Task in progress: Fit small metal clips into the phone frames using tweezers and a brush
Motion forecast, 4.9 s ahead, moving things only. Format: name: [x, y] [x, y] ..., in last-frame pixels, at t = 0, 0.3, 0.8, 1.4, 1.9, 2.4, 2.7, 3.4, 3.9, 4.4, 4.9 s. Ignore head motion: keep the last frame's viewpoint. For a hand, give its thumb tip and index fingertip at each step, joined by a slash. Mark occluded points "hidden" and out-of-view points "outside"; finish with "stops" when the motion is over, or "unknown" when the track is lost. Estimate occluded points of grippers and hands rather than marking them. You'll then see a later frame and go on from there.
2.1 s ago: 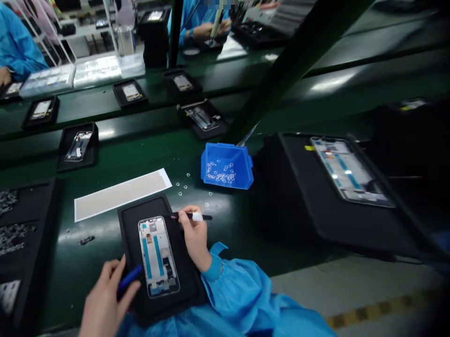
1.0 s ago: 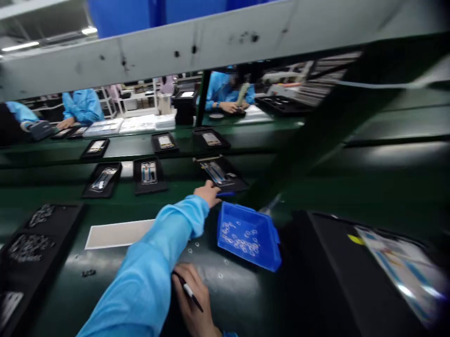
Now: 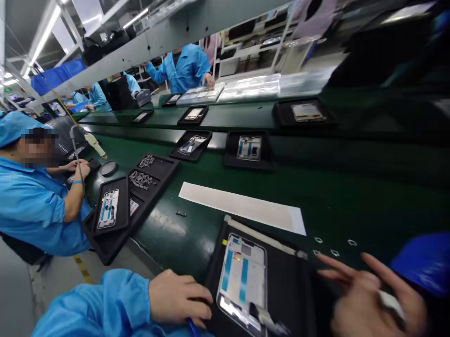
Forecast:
taped black tray with phone frame: [255, 284] [250, 286] [238, 287] stops
blue brush pen with cream tip: [193, 328] [174, 226] [180, 220] [184, 226] [156, 213] [175, 215] [183, 207] [186, 218] [196, 217] [215, 216] [227, 221]
black tweezers with white wrap: [387, 302] [329, 276] [218, 228] [222, 226] [231, 232] [231, 244] [240, 244] [258, 248] [272, 251] outside [313, 270]
small dark metal clip: hidden hidden hidden hidden [208, 224] [211, 229] [195, 212] [229, 228] [242, 236] [227, 227] [261, 241]
left hand: [207, 333]/[206, 319] [179, 223]/[183, 217] [190, 218]/[191, 216] [191, 218]/[192, 216] [157, 206]/[175, 222] [177, 204]/[186, 224] [186, 205]/[185, 209] [206, 223]/[192, 216] [215, 222]/[201, 216] [213, 219]/[221, 214] [245, 234]/[237, 220]
right hand: [359, 264]/[360, 247] [292, 252]/[299, 243] [200, 225]/[204, 213] [204, 222]/[209, 212] [210, 227]/[214, 213] [209, 235]/[213, 215] [217, 228]/[220, 218] [228, 232]/[238, 221] [248, 237]/[254, 226] outside [300, 252]/[291, 247]

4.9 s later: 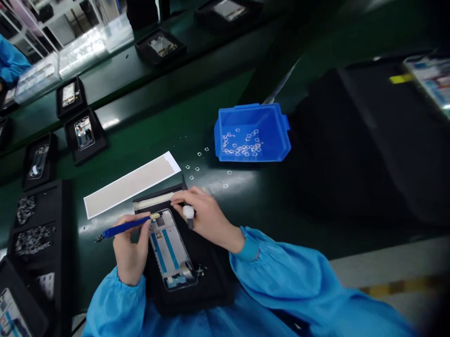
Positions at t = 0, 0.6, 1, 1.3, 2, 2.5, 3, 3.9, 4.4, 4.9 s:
blue brush pen with cream tip: [128, 226] [135, 221] [144, 225] [149, 231] [156, 232] [167, 230] [168, 234] [176, 181] [176, 181] [152, 174]
black tweezers with white wrap: [188, 211] [180, 210] [180, 210] [180, 210] [179, 210] [180, 210] [209, 196] [189, 155] [189, 154] [226, 173]
left hand: [147, 221]/[134, 217] [153, 218]/[146, 211] [160, 216]/[157, 214] [162, 218]/[162, 218] [148, 225]/[155, 221] [154, 226]/[160, 215] [150, 229]/[160, 217] [175, 183]/[175, 174] [174, 183]/[174, 175] [151, 180]/[152, 172]
right hand: [178, 203]/[172, 206] [176, 208]/[167, 207] [178, 208]/[166, 207] [181, 209]/[167, 208] [173, 210]/[166, 209] [171, 210]/[166, 210] [192, 187]/[180, 179] [172, 157]/[181, 160] [173, 158]/[181, 160] [198, 169]/[212, 176]

